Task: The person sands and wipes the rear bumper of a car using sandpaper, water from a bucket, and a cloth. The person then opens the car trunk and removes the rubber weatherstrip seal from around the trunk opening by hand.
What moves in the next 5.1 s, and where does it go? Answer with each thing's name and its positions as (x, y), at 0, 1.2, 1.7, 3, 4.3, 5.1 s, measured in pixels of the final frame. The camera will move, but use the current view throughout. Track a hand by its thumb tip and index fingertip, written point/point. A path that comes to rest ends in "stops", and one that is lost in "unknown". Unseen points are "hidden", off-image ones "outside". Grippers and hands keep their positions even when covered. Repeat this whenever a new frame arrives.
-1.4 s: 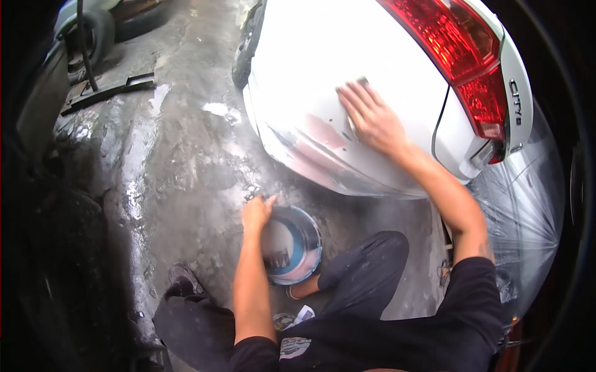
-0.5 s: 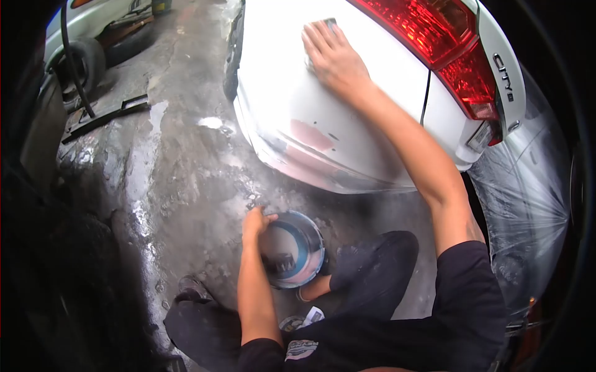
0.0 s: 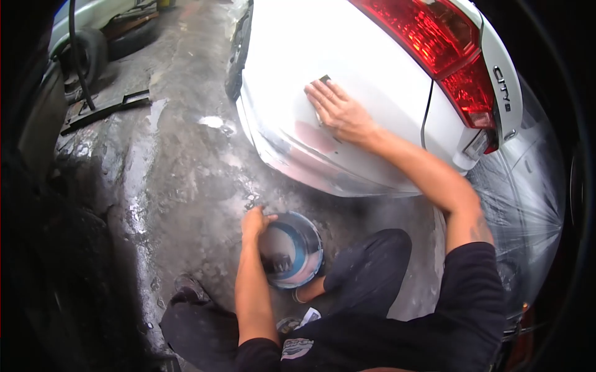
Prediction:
sandpaper-wrapped yellow sanding pad: (323, 97) (335, 51) (302, 112) (288, 125) (316, 105) (378, 123)
right hand: (325, 98)/(314, 79) (332, 68)/(320, 46) (311, 110)/(300, 91) (295, 128)/(282, 113) (320, 122)/(307, 105) (369, 134)/(371, 111)

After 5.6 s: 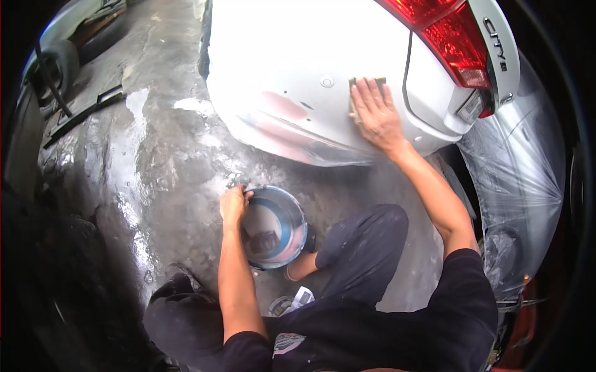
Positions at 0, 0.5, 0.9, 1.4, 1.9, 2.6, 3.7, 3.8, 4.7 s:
sandpaper-wrapped yellow sanding pad: (368, 97) (301, 76) (312, 103) (293, 121) (356, 116) (325, 4) (383, 33) (353, 12) (392, 72)
right hand: (346, 105)/(345, 79) (315, 93)/(297, 75) (325, 121)/(311, 102) (303, 139)/(294, 119) (349, 123)/(344, 101) (318, 20)/outside (362, 27)/(374, 8) (352, 19)/(365, 0) (386, 70)/(390, 45)

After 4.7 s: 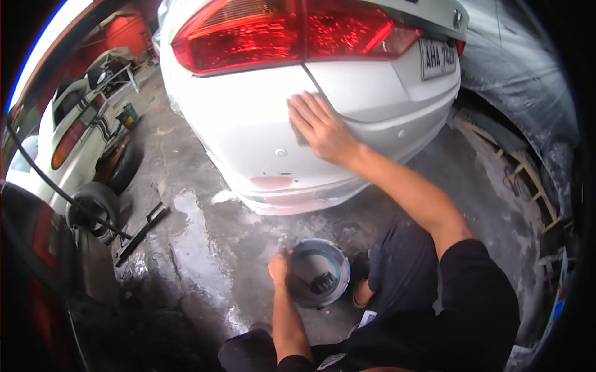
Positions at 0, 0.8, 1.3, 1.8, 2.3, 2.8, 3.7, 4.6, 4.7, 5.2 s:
sandpaper-wrapped yellow sanding pad: (307, 119) (315, 121) (276, 94) (301, 92) (274, 90) (290, 90) (288, 90) (259, 95) (221, 99) (255, 95)
right hand: (302, 121)/(289, 100) (320, 119)/(312, 98) (294, 95)/(273, 80) (301, 92)/(283, 77) (291, 86)/(273, 76) (297, 86)/(280, 75) (293, 90)/(275, 77) (258, 94)/(242, 80) (230, 96)/(218, 84) (274, 98)/(261, 80)

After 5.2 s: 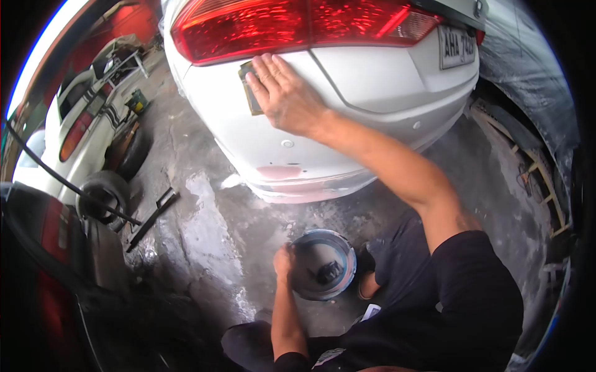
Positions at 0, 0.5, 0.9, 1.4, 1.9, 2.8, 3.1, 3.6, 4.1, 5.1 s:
sandpaper-wrapped yellow sanding pad: (258, 87) (317, 103) (318, 106) (246, 91) (262, 134) (329, 200) (330, 202) (329, 213) (317, 218) (317, 215)
blue-grey cloth: hidden hidden hidden hidden hidden (311, 269) (328, 261) (322, 252) (312, 229) (186, 74)
left hand: (293, 243)/(289, 243) (293, 243)/(290, 242) (293, 241)/(289, 241) (295, 244)/(290, 241) (321, 274)/(313, 265) (311, 255)/(311, 256) (332, 259)/(328, 250) (327, 249)/(325, 255) (318, 233)/(306, 228) (192, 74)/(185, 67)
right hand: (279, 90)/(264, 71) (326, 110)/(320, 83) (321, 107)/(314, 83) (262, 91)/(249, 70) (278, 138)/(258, 120) (336, 198)/(325, 193) (337, 198)/(324, 193) (329, 212)/(322, 207) (312, 217)/(306, 218) (326, 212)/(316, 208)

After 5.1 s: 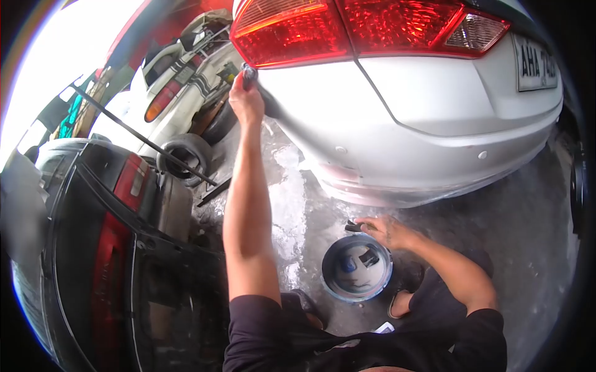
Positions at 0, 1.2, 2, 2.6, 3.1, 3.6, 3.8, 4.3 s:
sandpaper-wrapped yellow sanding pad: (355, 226) (364, 241) (377, 247) (386, 252) (376, 252) (384, 256) (384, 258) (383, 237)
blue-grey cloth: (248, 76) (310, 95) (472, 145) (364, 163) (485, 148) (406, 183) (366, 189) (364, 238)
left hand: (252, 77)/(247, 69) (340, 107)/(319, 83) (479, 169)/(499, 160) (377, 175)/(391, 166) (490, 170)/(506, 163) (399, 191)/(423, 192) (360, 201)/(377, 194) (366, 244)/(366, 238)
right hand: (362, 226)/(358, 219) (372, 242)/(369, 239) (373, 252)/(368, 247) (394, 252)/(395, 253) (385, 251)/(385, 249) (390, 254)/(393, 253) (390, 255)/(394, 255) (388, 239)/(377, 226)

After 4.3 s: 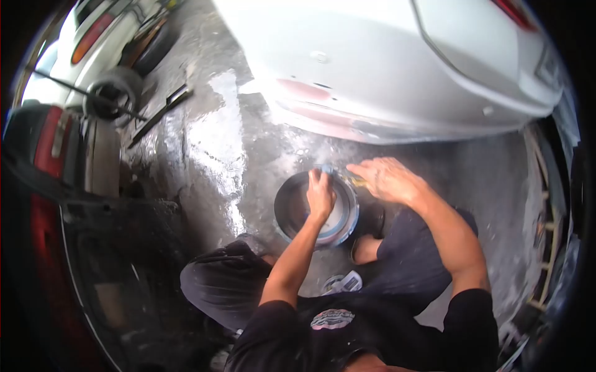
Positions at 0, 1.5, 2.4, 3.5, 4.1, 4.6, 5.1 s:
sandpaper-wrapped yellow sanding pad: (359, 179) (336, 168) (345, 193) (356, 221) (346, 203) (322, 184) (316, 178)
blue-grey cloth: (325, 175) (213, 10) (250, 78) (348, 145) (327, 210) (214, 36) hidden
left hand: (328, 183)/(329, 175) (215, 4)/(223, 2) (249, 76)/(254, 73) (341, 145)/(339, 137) (326, 206)/(325, 202) (227, 43)/(218, 28) outside
right hand: (367, 182)/(352, 164) (346, 172)/(330, 153) (359, 196)/(341, 181) (363, 218)/(362, 217) (357, 205)/(340, 196) (333, 196)/(317, 182) (333, 190)/(313, 174)

